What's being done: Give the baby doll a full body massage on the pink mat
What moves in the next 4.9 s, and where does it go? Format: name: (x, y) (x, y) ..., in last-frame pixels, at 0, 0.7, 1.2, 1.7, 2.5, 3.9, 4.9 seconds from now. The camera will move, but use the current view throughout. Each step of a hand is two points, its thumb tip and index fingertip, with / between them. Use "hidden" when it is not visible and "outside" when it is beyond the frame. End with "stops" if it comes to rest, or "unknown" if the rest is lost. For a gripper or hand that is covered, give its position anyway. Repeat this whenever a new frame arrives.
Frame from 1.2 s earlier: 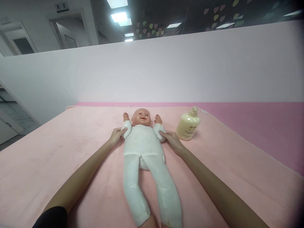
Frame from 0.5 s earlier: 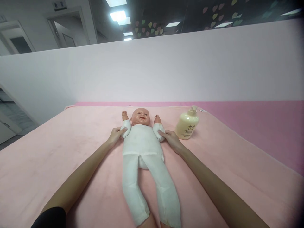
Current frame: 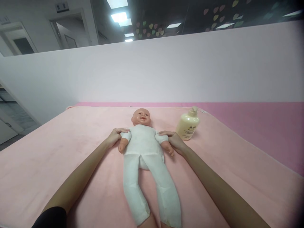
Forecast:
left hand: (125, 138)/(128, 133) (126, 132)/(127, 132) (127, 127)/(128, 131) (125, 138)/(127, 132) (125, 135)/(126, 133) (128, 130)/(129, 132) (126, 137)/(129, 130)
right hand: (162, 138)/(159, 135) (158, 132)/(159, 136) (158, 131)/(159, 136) (159, 138)/(158, 136) (159, 135)/(157, 135) (158, 136)/(156, 134) (159, 138)/(157, 135)

